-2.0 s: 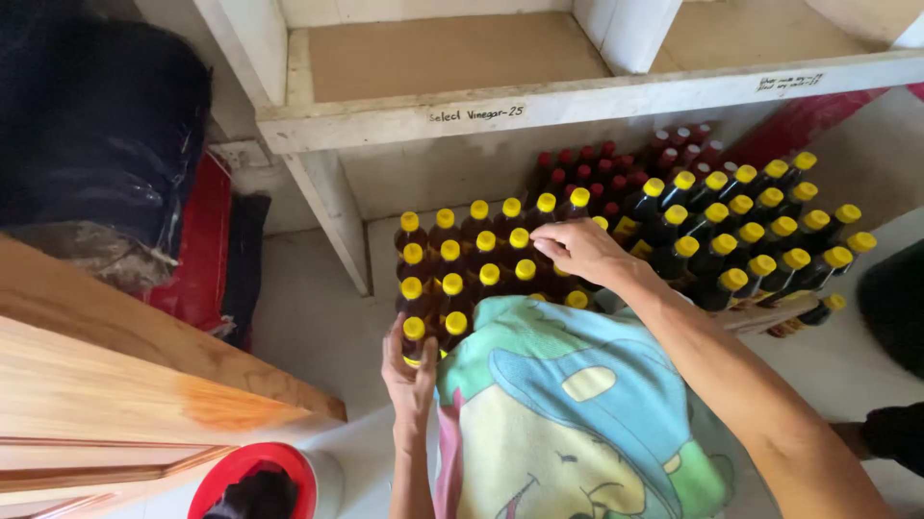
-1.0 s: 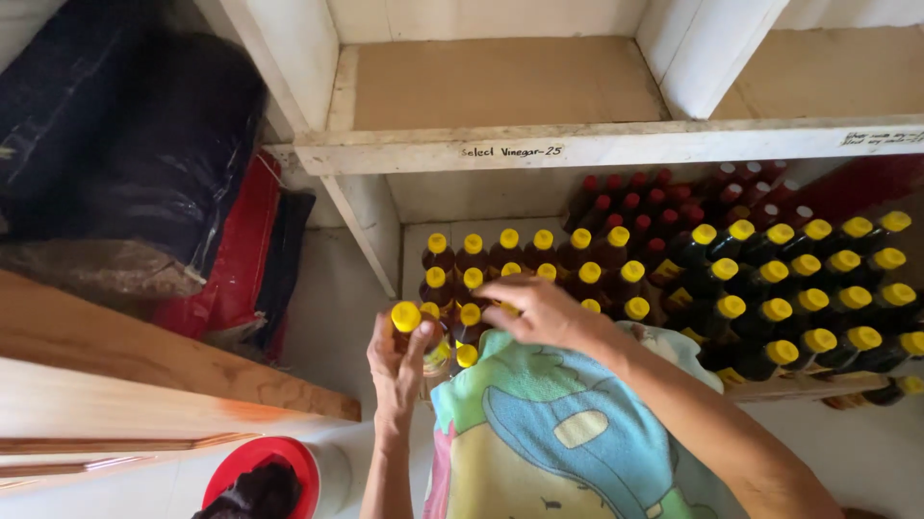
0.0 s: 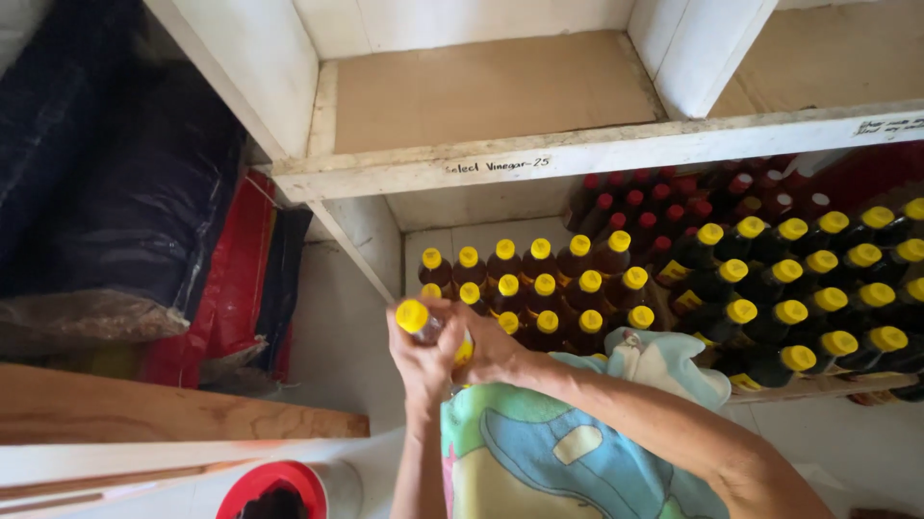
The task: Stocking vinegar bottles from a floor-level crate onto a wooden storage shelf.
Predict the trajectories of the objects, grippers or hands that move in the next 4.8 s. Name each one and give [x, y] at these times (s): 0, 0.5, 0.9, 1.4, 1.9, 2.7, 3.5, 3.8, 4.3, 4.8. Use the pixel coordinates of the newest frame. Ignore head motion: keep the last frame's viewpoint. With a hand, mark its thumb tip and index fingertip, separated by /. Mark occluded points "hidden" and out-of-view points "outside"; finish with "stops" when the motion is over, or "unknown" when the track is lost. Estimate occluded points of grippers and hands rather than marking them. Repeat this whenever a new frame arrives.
yellow-capped vinegar bottle: [436, 336] [431, 322] [477, 316] [478, 306] [477, 315] [482, 283] [535, 194] [572, 119] [615, 13] [613, 3]
left hand: [460, 316]/[431, 298] [465, 326]/[412, 299] [500, 322]/[443, 296] [437, 308]/[453, 303] [417, 305]/[438, 319] [441, 276]/[464, 269] [556, 216]/[526, 180] [597, 160]/[565, 115] [627, 60]/[606, 29] [622, 43]/[604, 18]
right hand: [449, 380]/[434, 310] [440, 376]/[438, 293] [463, 325]/[462, 306] [470, 293]/[475, 271] [478, 302]/[467, 276] [491, 278]/[491, 230] [527, 249]/[552, 162] [581, 180]/[609, 84] [627, 71]/[644, 12] [626, 64]/outside

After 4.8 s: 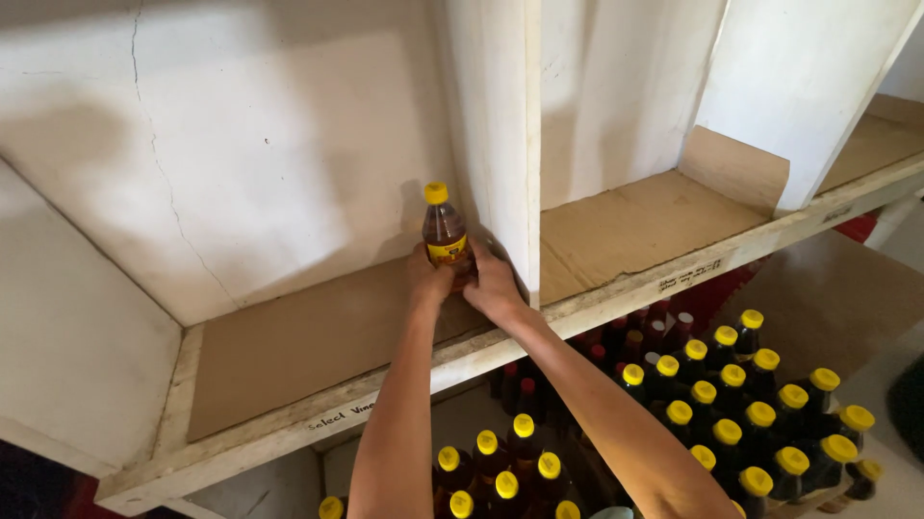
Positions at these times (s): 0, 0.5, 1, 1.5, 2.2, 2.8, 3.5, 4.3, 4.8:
yellow-capped vinegar bottle: [445, 239] [444, 228] [443, 223] [445, 214] [447, 213] [446, 212] [449, 231] stops
left hand: [465, 262]/[445, 246] [448, 263]/[425, 232] [453, 257]/[425, 223] [454, 253]/[426, 222] [452, 250]/[428, 219] [453, 250]/[429, 223] [425, 260]/[405, 232] outside outside
right hand: [471, 282]/[465, 232] [463, 276]/[460, 221] [460, 270]/[451, 230] [460, 265]/[452, 223] [462, 263]/[452, 218] [463, 264]/[460, 222] [471, 275]/[469, 231] [397, 517]/[388, 510] outside

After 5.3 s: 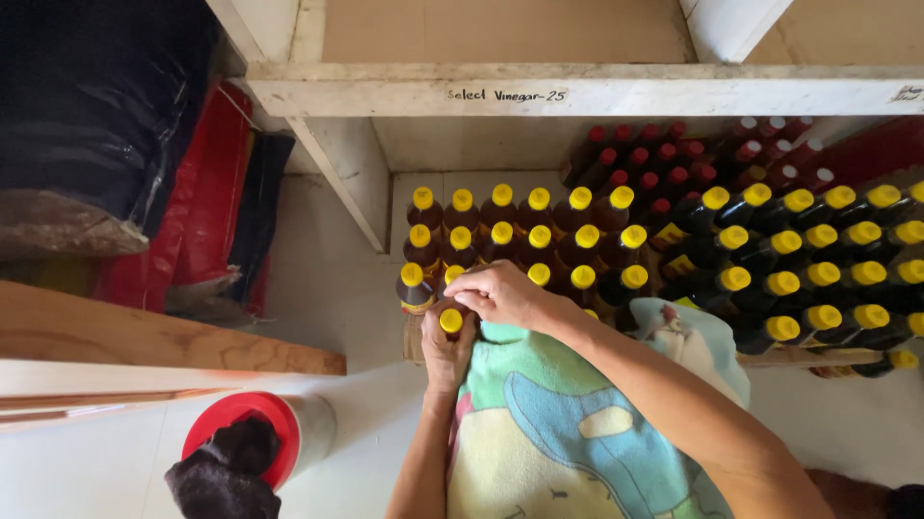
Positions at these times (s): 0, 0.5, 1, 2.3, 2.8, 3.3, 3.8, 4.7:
yellow-capped vinegar bottle: [450, 330] [455, 315] [486, 309] [513, 246] [496, 213] [470, 201] [515, 203] [601, 84]
left hand: [470, 316]/[455, 303] [478, 321]/[440, 293] [507, 339]/[466, 295] [465, 243]/[506, 231] [538, 225]/[481, 194] [521, 206]/[468, 190] [551, 216]/[512, 189] [636, 122]/[581, 64]
right hand: [456, 296]/[448, 291] [449, 323]/[444, 302] [484, 226]/[477, 253] [548, 194]/[500, 210] [532, 210]/[506, 204] [515, 223]/[498, 231] [579, 176]/[541, 192] [639, 134]/[617, 108]

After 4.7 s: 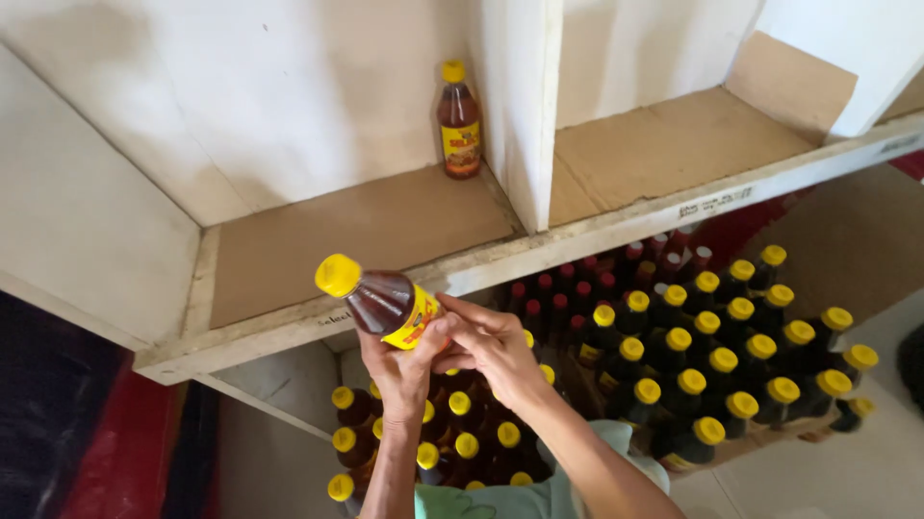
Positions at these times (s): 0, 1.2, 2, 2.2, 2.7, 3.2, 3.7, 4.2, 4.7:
yellow-capped vinegar bottle: [394, 308] [420, 147] [418, 127] [419, 126] [419, 126] [419, 126] [421, 152] stops
left hand: [437, 323]/[386, 290] [432, 172]/[413, 142] [432, 155]/[408, 123] [428, 161]/[400, 124] [433, 157]/[402, 128] [433, 158]/[398, 126] [410, 169]/[377, 131] [349, 375]/[320, 338] outside/[424, 506]
right hand: [455, 322]/[442, 300] [442, 186]/[442, 162] [440, 175]/[442, 146] [440, 178]/[443, 145] [442, 180]/[445, 144] [441, 181]/[443, 148] [453, 184]/[444, 156] [434, 350]/[431, 340] [468, 456]/[475, 456]

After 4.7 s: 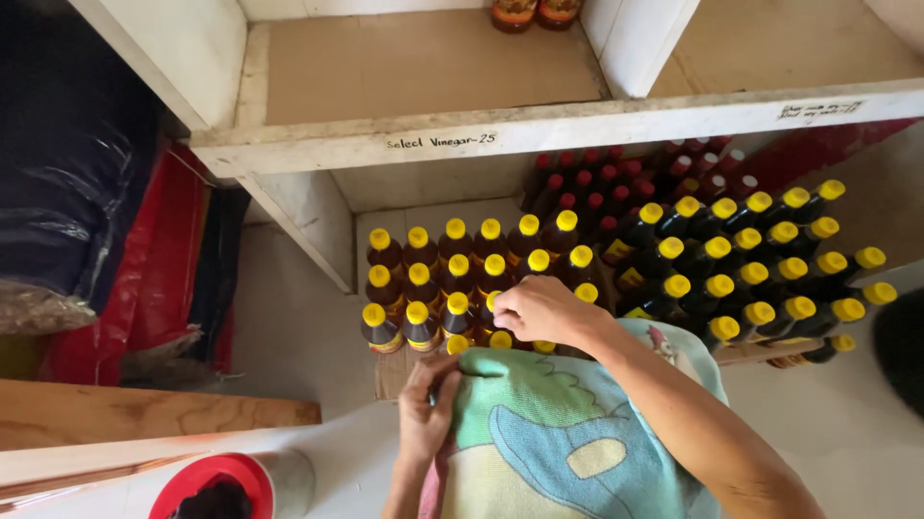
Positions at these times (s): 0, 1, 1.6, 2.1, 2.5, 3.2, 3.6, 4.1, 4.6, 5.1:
yellow-capped vinegar bottle: [453, 355] [456, 358] [454, 335] [486, 285] [487, 259] [520, 279] [521, 276] [511, 246] [542, 199] [546, 181]
left hand: [457, 376]/[455, 356] [468, 353]/[455, 330] [468, 332]/[417, 294] [483, 315]/[464, 271] [511, 293]/[445, 256] [477, 284]/[511, 275] [467, 266]/[499, 251] [455, 240]/[496, 236] [481, 206]/[490, 198] [489, 232]/[524, 215]
right hand: [504, 320]/[509, 321] [457, 355]/[441, 334] [441, 337]/[438, 307] [452, 255]/[467, 218] [455, 252]/[491, 219] [559, 195]/[496, 229] [546, 194]/[495, 226] [568, 191]/[521, 178] [529, 218]/[525, 185] [523, 208]/[537, 172]

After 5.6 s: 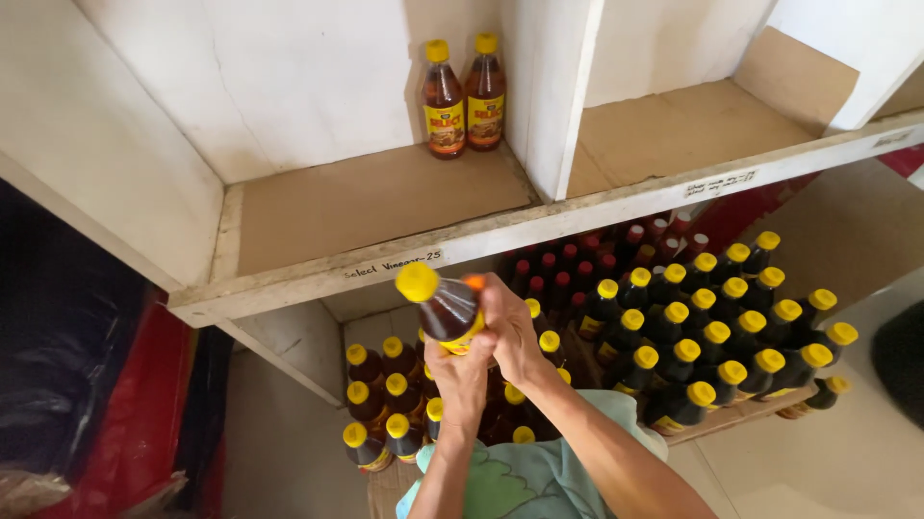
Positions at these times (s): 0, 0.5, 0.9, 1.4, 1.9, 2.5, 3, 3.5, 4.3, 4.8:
yellow-capped vinegar bottle: [452, 313] [467, 301] [473, 278] [476, 286] [458, 262] [409, 246] [421, 248] [440, 228] [403, 134] [397, 112]
left hand: [490, 337]/[470, 304] [487, 312]/[478, 280] [498, 294]/[490, 279] [478, 303]/[478, 284] [481, 282]/[452, 260] [432, 261]/[402, 236] [375, 261]/[410, 240] [407, 260]/[428, 218] [431, 167]/[398, 146] [403, 144]/[381, 121]
right hand: [491, 298]/[462, 296] [534, 265]/[505, 290] [507, 275]/[488, 274] [535, 264]/[497, 270] [500, 272]/[473, 270] [470, 295]/[455, 267] [459, 301]/[460, 259] [476, 281]/[481, 246] [442, 188]/[427, 144] [440, 175]/[422, 130]

